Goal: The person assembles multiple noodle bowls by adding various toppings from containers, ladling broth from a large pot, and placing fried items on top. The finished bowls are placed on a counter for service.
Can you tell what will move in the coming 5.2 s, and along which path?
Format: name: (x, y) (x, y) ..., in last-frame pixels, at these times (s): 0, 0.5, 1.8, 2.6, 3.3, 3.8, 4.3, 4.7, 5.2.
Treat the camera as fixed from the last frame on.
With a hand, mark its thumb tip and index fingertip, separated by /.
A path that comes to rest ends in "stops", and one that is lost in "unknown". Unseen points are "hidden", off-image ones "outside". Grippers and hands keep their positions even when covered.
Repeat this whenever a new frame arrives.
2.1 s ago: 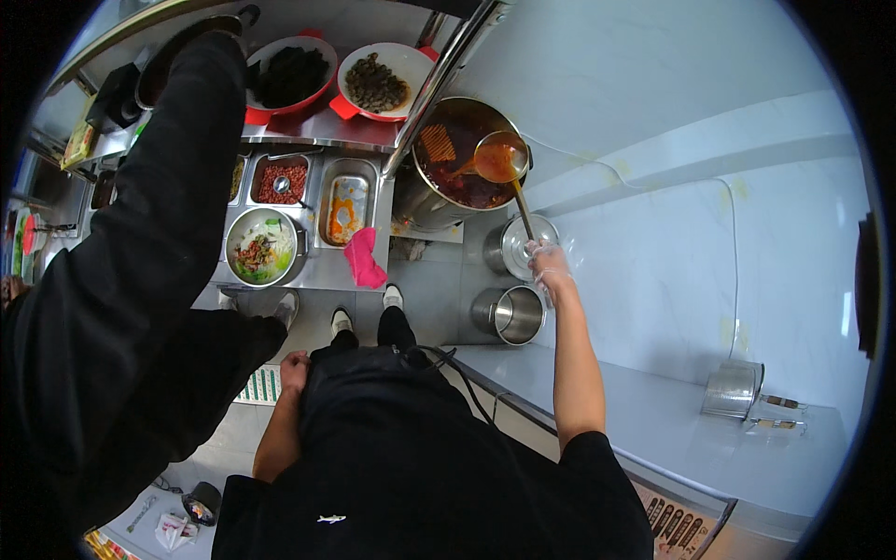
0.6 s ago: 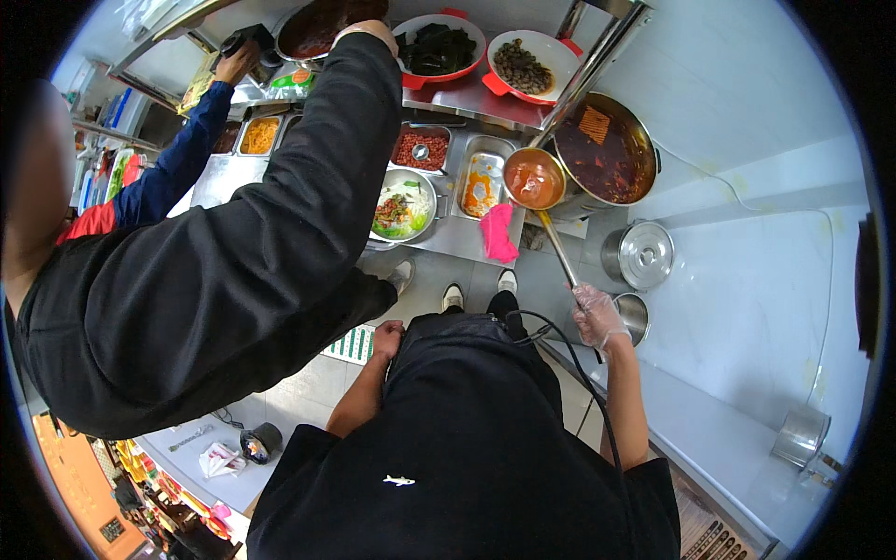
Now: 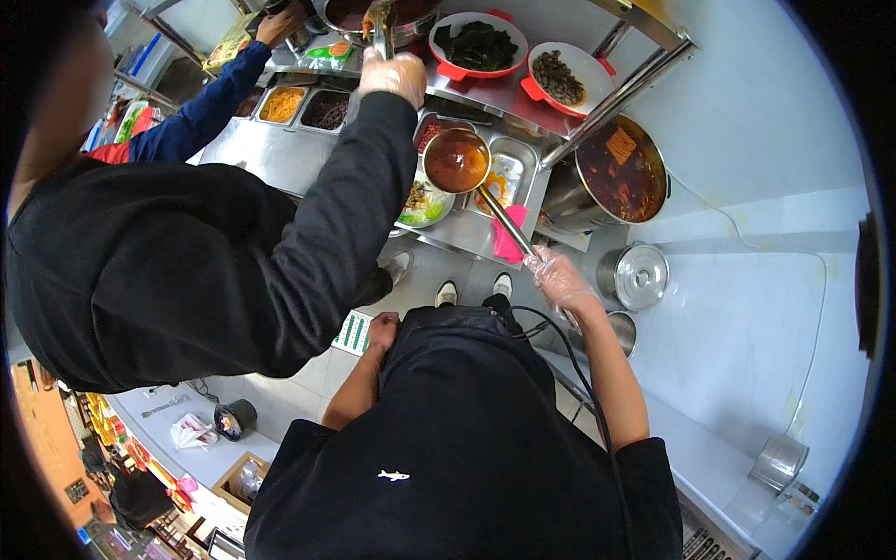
long-handled brass ladle: (456, 161) (439, 165) (443, 164) (440, 159) (462, 172) (622, 178) (621, 154) stops
left hand: (395, 316)/(394, 316) (392, 326)/(392, 325) (396, 325)/(394, 326) (391, 325)/(392, 322) (390, 327)/(392, 325) (405, 329)/(406, 328) (421, 336)/(423, 333) (432, 340)/(433, 340) (437, 329)/(440, 340)
right hand: (529, 257)/(530, 263) (514, 249)/(516, 245) (522, 248)/(529, 239) (528, 255)/(527, 231) (531, 268)/(531, 264) (642, 291)/(628, 295) (639, 226)/(638, 239) (643, 232)/(642, 243) (643, 234)/(635, 243)

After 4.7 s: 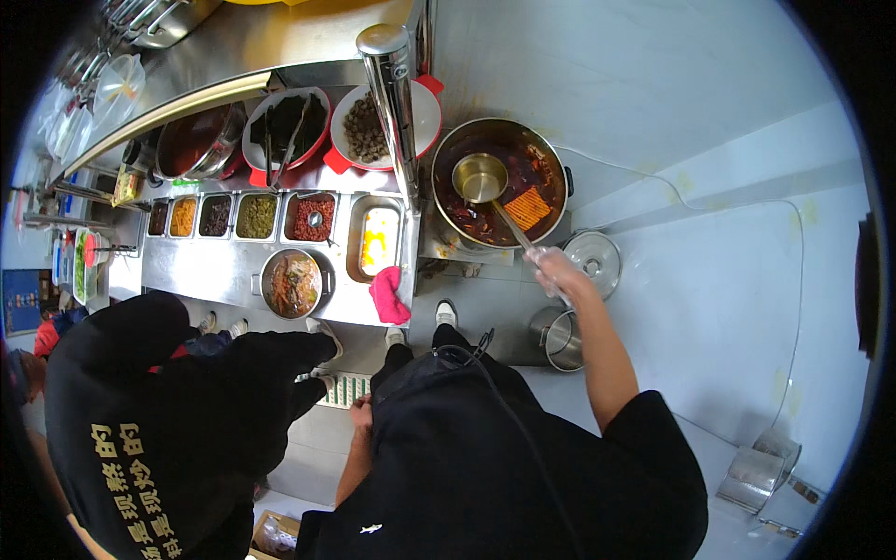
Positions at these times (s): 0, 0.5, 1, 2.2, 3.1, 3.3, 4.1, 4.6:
long-handled brass ladle: (480, 178) (487, 177) (497, 170) (498, 188) (522, 168) (489, 193) (477, 196) (515, 163)
right hand: (534, 253)/(538, 264) (536, 254)/(531, 265) (538, 248)/(533, 259) (546, 260)/(540, 274) (548, 245)/(549, 265) (534, 269)/(534, 289) (531, 270)/(532, 291) (553, 232)/(553, 253)

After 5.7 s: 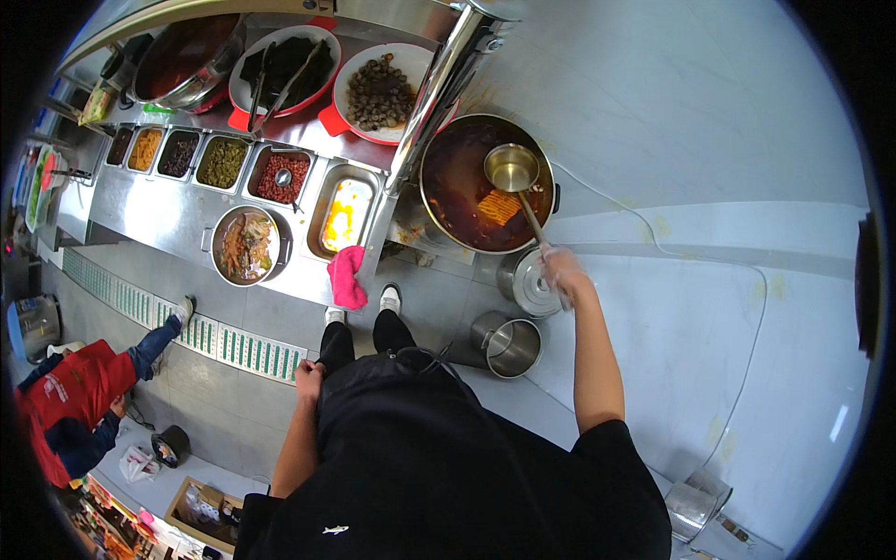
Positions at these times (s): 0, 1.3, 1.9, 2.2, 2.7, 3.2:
long-handled brass ladle: (511, 168) (467, 176) (526, 176) (513, 166) (509, 174) (535, 182)
left hand: (318, 365)/(315, 369) (328, 361)/(324, 365) (328, 363)/(324, 367) (325, 362)/(321, 366) (316, 360)/(312, 364) (300, 352)/(296, 355)
right hand: (541, 246)/(539, 267) (509, 259)/(507, 280) (551, 254)/(557, 264) (537, 244)/(545, 252) (541, 258)/(540, 274) (547, 290)/(533, 303)

